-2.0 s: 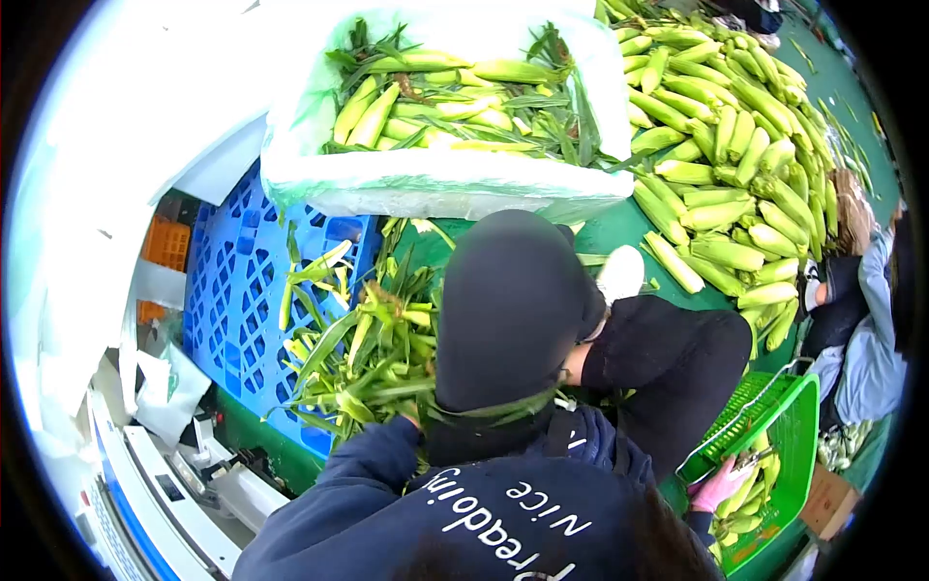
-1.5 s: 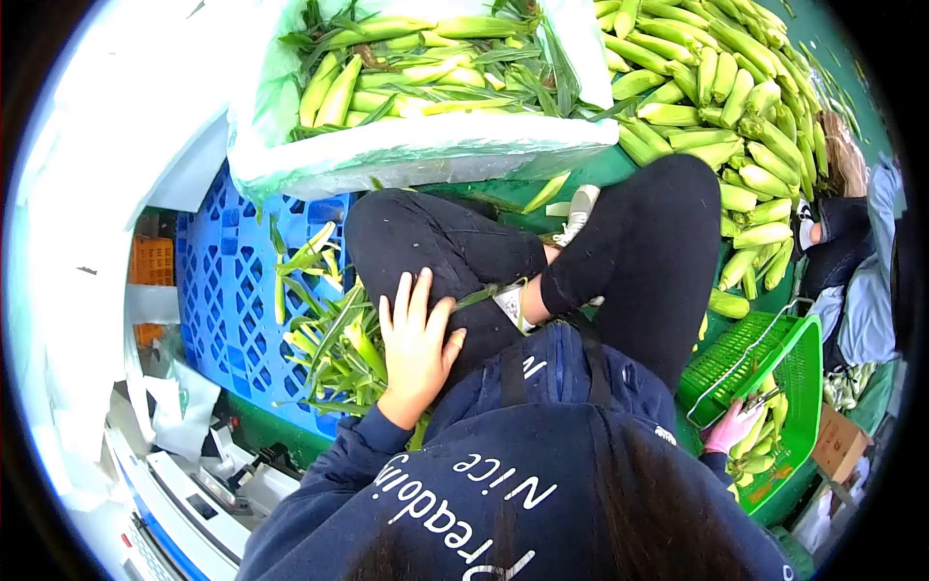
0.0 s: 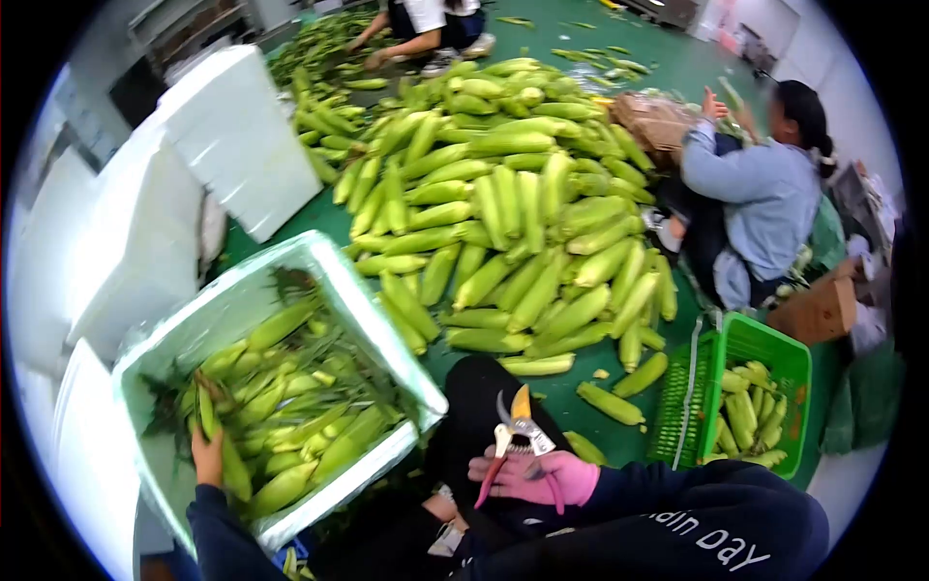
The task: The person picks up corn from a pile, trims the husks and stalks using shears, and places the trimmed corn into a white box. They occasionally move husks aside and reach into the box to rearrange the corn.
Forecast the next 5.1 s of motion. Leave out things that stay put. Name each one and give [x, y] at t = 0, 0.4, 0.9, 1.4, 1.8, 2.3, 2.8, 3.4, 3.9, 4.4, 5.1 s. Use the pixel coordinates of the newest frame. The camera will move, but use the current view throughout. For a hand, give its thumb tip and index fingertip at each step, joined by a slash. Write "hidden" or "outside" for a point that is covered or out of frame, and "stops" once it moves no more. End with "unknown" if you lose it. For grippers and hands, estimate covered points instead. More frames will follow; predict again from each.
pink-handled pruning shears: [520, 436] [429, 531] [418, 557] [451, 546] [424, 549] [398, 568] outside [435, 564] [468, 506] [610, 361] [536, 488]
green ear of corn: [206, 410] [296, 545] outside outside outside [340, 572] outside outside [447, 536] [582, 369] [623, 151]
left hand: [215, 431]/[198, 419] [237, 512]/[270, 498] outside/[379, 560] outside/[437, 552] outside outside/[312, 577] outside/[344, 575] outside [475, 561]/[470, 531] [221, 456]/[184, 432] [190, 404]/[202, 401]
right hand: [534, 474]/[489, 455] [452, 568]/[406, 547] [440, 575]/[410, 554] [473, 556]/[450, 547] [440, 560]/[411, 539] outside/[393, 564] outside outside/[443, 576] [477, 536]/[444, 520] [593, 367]/[581, 365] [530, 524]/[524, 504]

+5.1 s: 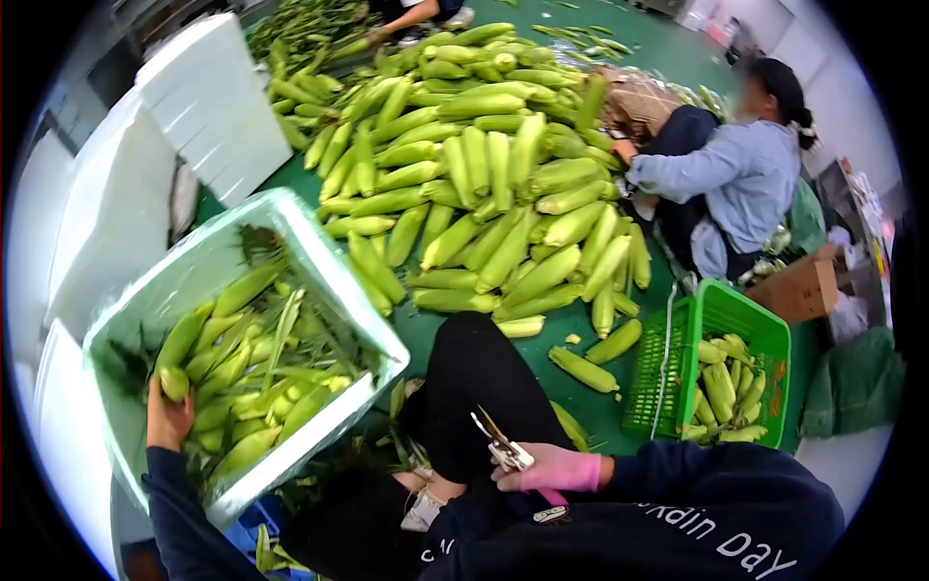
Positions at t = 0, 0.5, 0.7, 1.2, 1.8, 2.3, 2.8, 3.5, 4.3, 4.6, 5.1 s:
pink-handled pruning shears: [505, 450] [455, 474] [375, 537] [416, 512] [416, 539] [392, 499] [396, 490] [434, 557] [405, 504] [380, 525] [521, 405]
green ear of corn: [180, 346] [228, 528] [288, 517] [369, 520] [285, 541] [321, 513] [327, 505] [351, 528] outside outside [484, 398]
left hand: [156, 370]/[168, 367] [247, 572]/[231, 518] [315, 544]/[279, 525] [395, 552]/[348, 535] outside/[249, 549] [305, 549]/[289, 524] [306, 544]/[301, 506] [292, 554]/[316, 520] outside outside [354, 486]/[322, 439]
right hand: [500, 489]/[493, 468] [470, 504]/[432, 484] [399, 559]/[358, 522] [418, 527]/[388, 495] [434, 565]/[399, 532] [391, 534]/[374, 495] [403, 518]/[386, 477] [448, 576]/[423, 554] [394, 492]/[398, 504] [406, 554]/[363, 528] [512, 419]/[486, 408]

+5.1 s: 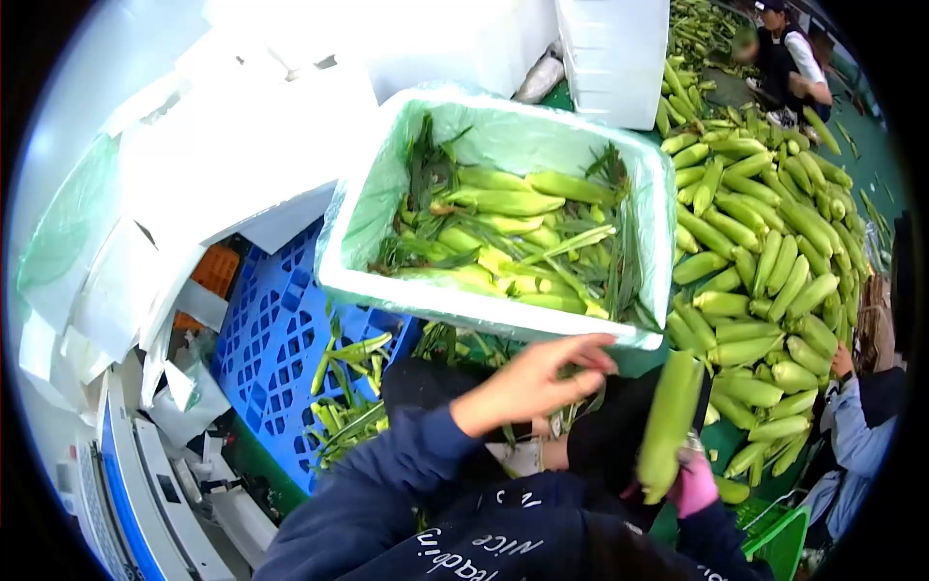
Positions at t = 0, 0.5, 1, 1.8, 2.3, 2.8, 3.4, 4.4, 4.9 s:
pink-handled pruning shears: [691, 447] [703, 423] [670, 449] [630, 394] [564, 420] [563, 410] [547, 419] [520, 425] [559, 413]
green ear of corn: [501, 202] [518, 201] [553, 183] [478, 359] [505, 413] [403, 414] [428, 415] [439, 395] [483, 415]
left hand: [599, 383]/[609, 333] [516, 217]/[495, 182] [551, 216]/[523, 185] [480, 420]/[442, 365] [496, 461]/[480, 412] [368, 423]/[430, 386] [391, 395]/[432, 389] [411, 405]/[430, 384] [448, 408]/[481, 397]
right hand: [679, 450]/[668, 428] [700, 439]/[691, 417] [651, 478]/[641, 458] [608, 432]/[602, 382] [566, 449]/[564, 411] [545, 421]/[541, 423] [521, 449]/[523, 426] [505, 459]/[516, 450] [527, 440]/[525, 422]

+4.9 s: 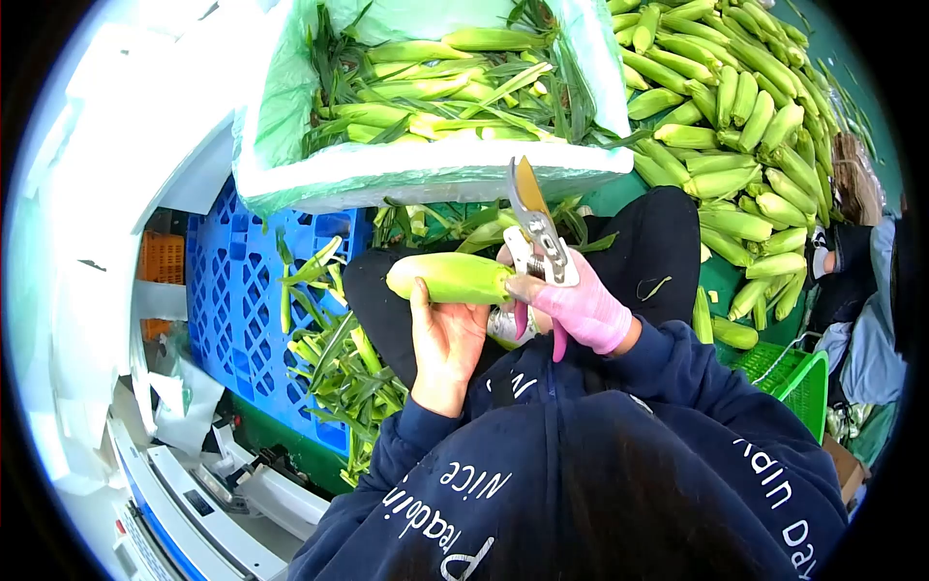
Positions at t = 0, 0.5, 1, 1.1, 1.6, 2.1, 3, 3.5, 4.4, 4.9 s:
pink-handled pruning shears: [540, 244] [555, 257] [642, 222] [675, 222] [776, 192] [657, 250] [599, 226] [613, 254] [522, 270] [517, 278]
green ear of corn: [453, 277] [526, 275] [569, 287] [599, 269] hidden hidden hidden hidden hidden hidden
green ear of corn: [494, 158] [494, 158] [494, 158] [494, 158] [494, 158] [494, 149] [487, 279] [467, 329] [458, 300] [417, 247]
left hand: [410, 281]/[446, 259] [524, 282]/[505, 293] [515, 241]/[543, 250] [533, 211]/[551, 231] [446, 87]/[452, 89] [503, 135]/[489, 104] [457, 301]/[489, 273] [444, 372]/[472, 306] [444, 299]/[481, 269] [368, 262]/[394, 232]
right hand: [511, 285]/[503, 267] [544, 286]/[538, 261] [629, 255]/[606, 238] [663, 258]/[641, 232] [751, 196]/[751, 174] [640, 266]/[632, 254] [598, 281]/[579, 221] [624, 312]/[578, 278] [510, 315]/[517, 296] [503, 314]/[510, 238]

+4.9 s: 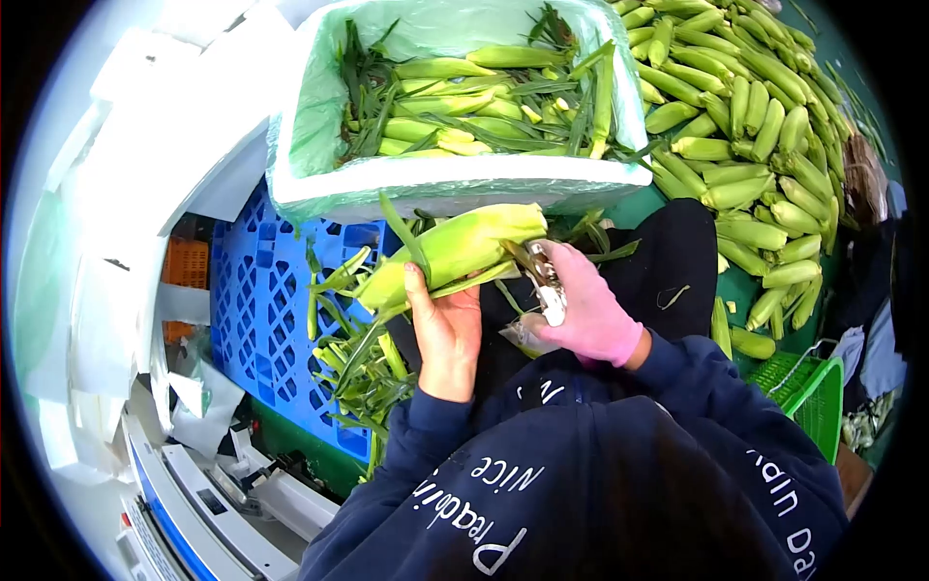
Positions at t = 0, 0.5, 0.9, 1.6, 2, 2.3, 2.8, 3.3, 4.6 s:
pink-handled pruning shears: [544, 283] [565, 374] [567, 286] [581, 269] [650, 251] [815, 216] [713, 286] [662, 265] [585, 334]
green ear of corn: [450, 254] [423, 339] [385, 423] [528, 273] [610, 245] [804, 163] hidden hidden hidden
green ear of corn: hidden hidden hidden [539, 154] [539, 154] [539, 154] [501, 161] [503, 191] [425, 310]
left hand: [403, 266]/[427, 240] [392, 293]/[424, 267] [347, 401]/[385, 352] [474, 240]/[492, 221] [488, 211]/[503, 207] [512, 278]/[531, 217] [548, 178]/[533, 151] [437, 175]/[526, 169] [374, 284]/[410, 255]
right hand: [531, 318]/[538, 246] [568, 407]/[529, 381] [574, 299]/[581, 271] [571, 301]/[558, 273] [648, 287]/[623, 247] [821, 210]/[801, 187] [726, 291]/[697, 276] [652, 307]/[635, 243] [592, 379]/[553, 332]

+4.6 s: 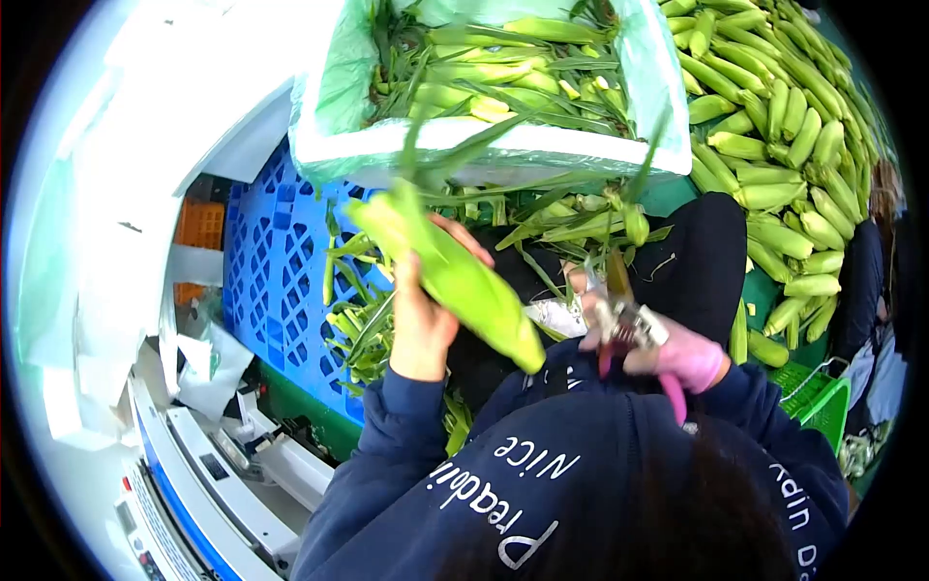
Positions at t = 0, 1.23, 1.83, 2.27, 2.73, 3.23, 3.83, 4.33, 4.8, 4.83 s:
pink-handled pruning shears: [621, 322] [633, 236] [601, 274] [724, 215] hidden [734, 274] [729, 257] [606, 223] [666, 231] [664, 225]
green ear of corn: [457, 283] [444, 283] [545, 283] [654, 259] hidden hidden hidden hidden hidden hidden
green ear of corn: hidden hidden hidden hidden hidden [500, 68] outside [478, 135] [555, 173] [571, 177]
left hand: [405, 252]/[444, 223] [387, 253]/[435, 226] [550, 314]/[526, 210] [511, 238]/[532, 252] [293, 351]/[280, 343] [478, 69]/[477, 64] [478, 7]/outside [434, 92]/[470, 88] [583, 230]/[527, 155] [592, 235]/[538, 158]
right hand: [626, 370]/[586, 316] [610, 262]/[605, 239] [564, 321]/[587, 234] [693, 238]/[696, 198] unknown

